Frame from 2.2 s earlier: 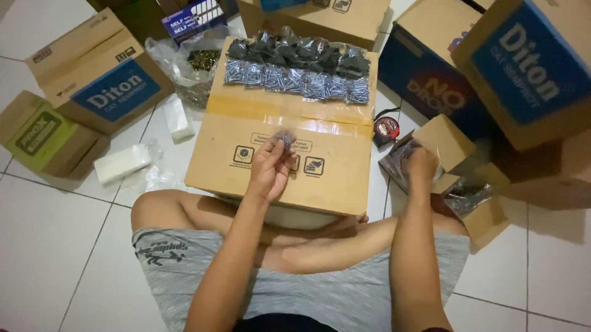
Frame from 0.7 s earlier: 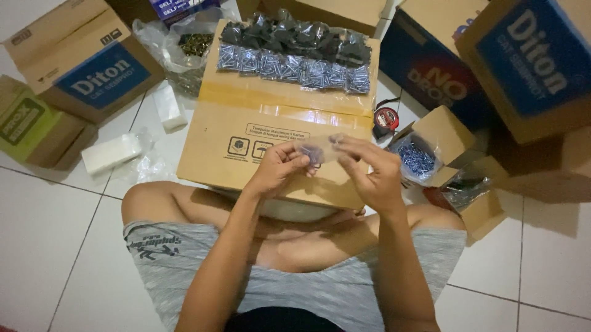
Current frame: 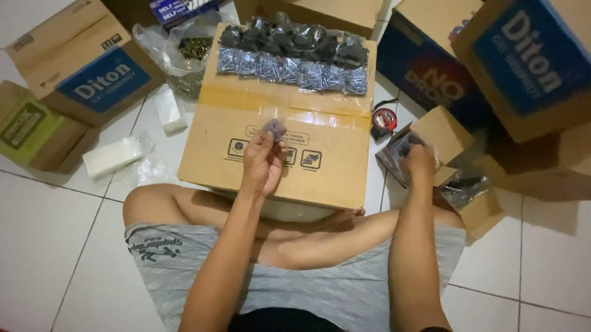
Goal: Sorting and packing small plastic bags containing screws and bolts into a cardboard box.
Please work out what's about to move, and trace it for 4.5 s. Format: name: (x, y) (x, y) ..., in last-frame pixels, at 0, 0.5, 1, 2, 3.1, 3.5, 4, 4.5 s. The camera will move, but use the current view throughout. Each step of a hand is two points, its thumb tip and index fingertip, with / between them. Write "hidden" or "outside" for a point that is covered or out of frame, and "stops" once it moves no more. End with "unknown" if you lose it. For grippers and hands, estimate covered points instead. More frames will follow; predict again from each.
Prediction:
small clear plastic bag of screws: (273, 129) (279, 133) (300, 145) (292, 139) (264, 131) (306, 148) (338, 159) (333, 155)
left hand: (270, 134)/(271, 125) (278, 139)/(277, 132) (305, 157)/(300, 138) (292, 145)/(296, 137) (256, 133)/(260, 125) (307, 153)/(303, 144) (338, 166)/(334, 163) (329, 163)/(329, 158)
right hand: (408, 160)/(408, 153) (409, 150)/(411, 148) (416, 130)/(417, 126) (303, 136)/(300, 134) (404, 160)/(404, 158) (416, 136)/(414, 133) (382, 158)/(360, 155) (359, 157)/(349, 157)

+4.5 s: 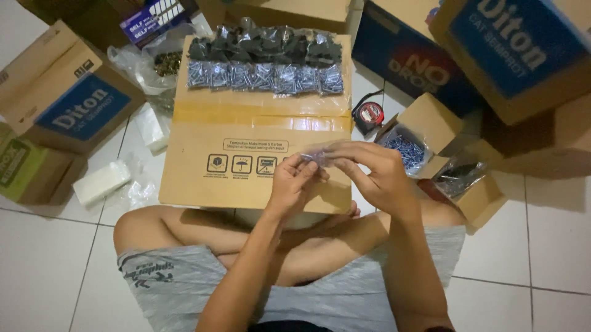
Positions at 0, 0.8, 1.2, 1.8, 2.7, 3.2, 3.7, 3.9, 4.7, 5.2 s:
small clear plastic bag of screws: (315, 157) (233, 135) (233, 135) (237, 138) (316, 154) (321, 159) (317, 151) (280, 141) (248, 135) (266, 140)
left hand: (315, 164)/(315, 158) (224, 139)/(227, 128) (224, 140)/(228, 131) (231, 143)/(230, 132) (320, 162)/(313, 141) (317, 163)/(322, 149) (315, 158)/(316, 152) (277, 142)/(280, 138) (242, 138)/(243, 127) (262, 143)/(263, 131)
right hand: (337, 157)/(327, 159) (397, 150)/(402, 145) (400, 151)/(401, 149) (403, 149)/(403, 149) (405, 122)/(408, 117) (335, 160)/(332, 158) (331, 157)/(328, 155) (380, 123)/(388, 104) (405, 146)/(401, 149) (411, 158)/(406, 147)

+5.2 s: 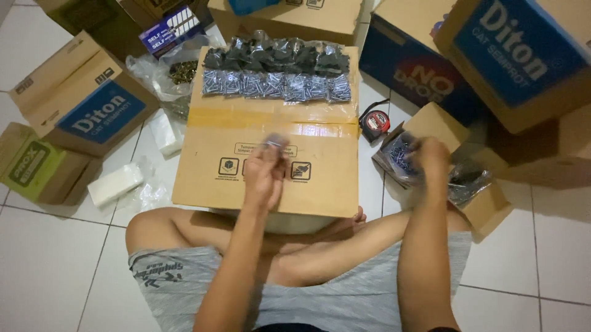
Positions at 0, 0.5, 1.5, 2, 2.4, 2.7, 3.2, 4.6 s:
small clear plastic bag of screws: (274, 143) (341, 168) (380, 126) (380, 128) (385, 122) (364, 139) (375, 138) (319, 165)
left hand: (271, 146)/(272, 135) (346, 178)/(343, 165) unknown
right hand: (417, 164)/(411, 153) (394, 155)/(406, 143) (394, 121)/(393, 130) (393, 122)/(393, 127) (391, 124)/(392, 129) (381, 132)/(380, 137) (382, 127)/(383, 133) (362, 164)/(362, 167)

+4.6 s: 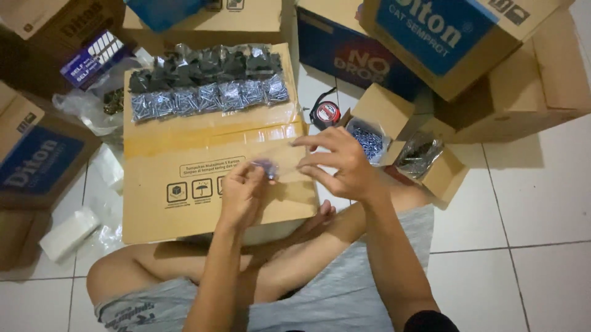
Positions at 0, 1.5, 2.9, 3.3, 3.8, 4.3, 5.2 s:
small clear plastic bag of screws: (266, 168) (273, 161) (204, 165) (208, 166) (258, 167) (272, 169) (260, 177)
left hand: (258, 165)/(261, 160) (272, 163)/(267, 154) (196, 171)/(200, 164) (199, 170)/(201, 165) (253, 169)/(252, 167) (265, 175)/(268, 168) (258, 176)/(264, 164)
right hand: (302, 160)/(304, 163) (309, 132)/(318, 127) (358, 134)/(358, 134) (359, 129)/(359, 132) (316, 126)/(321, 113) (276, 159)/(273, 163) (270, 184)/(270, 179)

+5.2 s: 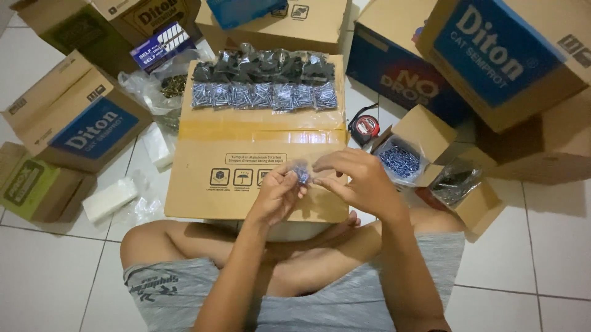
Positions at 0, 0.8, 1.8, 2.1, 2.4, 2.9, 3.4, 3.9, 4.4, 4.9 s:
small clear plastic bag of screws: (301, 173) (304, 179) (307, 176) (309, 178) (306, 174) (306, 174) (284, 157) (285, 156) (286, 156) (296, 159)
left hand: (297, 173)/(303, 162) (299, 176)/(308, 173) (294, 170)/(310, 164) (299, 173)/(315, 171) (299, 171)/(312, 163) (298, 168)/(313, 166) (274, 160)/(286, 149) (276, 157)/(284, 150) (279, 155)/(286, 145) (296, 158)/(301, 148)
right hand: (314, 179)/(315, 174) (312, 184)/(315, 185) (315, 175)/(316, 175) (317, 174)/(317, 175) (313, 178)/(318, 175) (315, 182)/(320, 184) (399, 148)/(403, 146) (389, 154)/(391, 152) (400, 155)/(399, 152) (354, 140)/(368, 129)

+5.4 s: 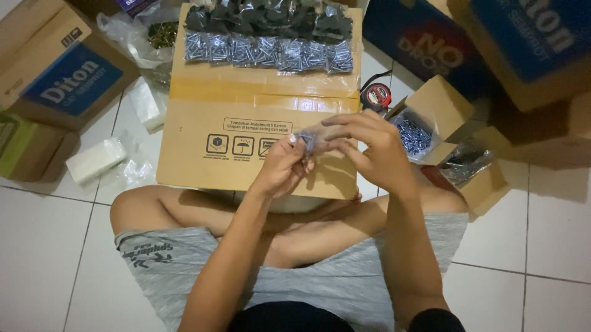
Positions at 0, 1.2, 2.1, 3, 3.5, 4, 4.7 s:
small clear plastic bag of screws: (307, 141) (313, 147) (308, 154) (285, 141) (295, 138) (295, 137) (302, 140)
left hand: (302, 136)/(313, 138) (302, 144)/(316, 146) (298, 143)/(314, 142) (281, 142)/(289, 136) (283, 142)/(291, 136) (292, 141)/(298, 127) (299, 146)/(302, 135)
right hand: (326, 140)/(326, 137) (327, 163)/(330, 152) (313, 158)/(316, 159) (412, 113)/(407, 108) (407, 135)/(406, 135) (388, 105)/(397, 97) (315, 131)/(315, 139)

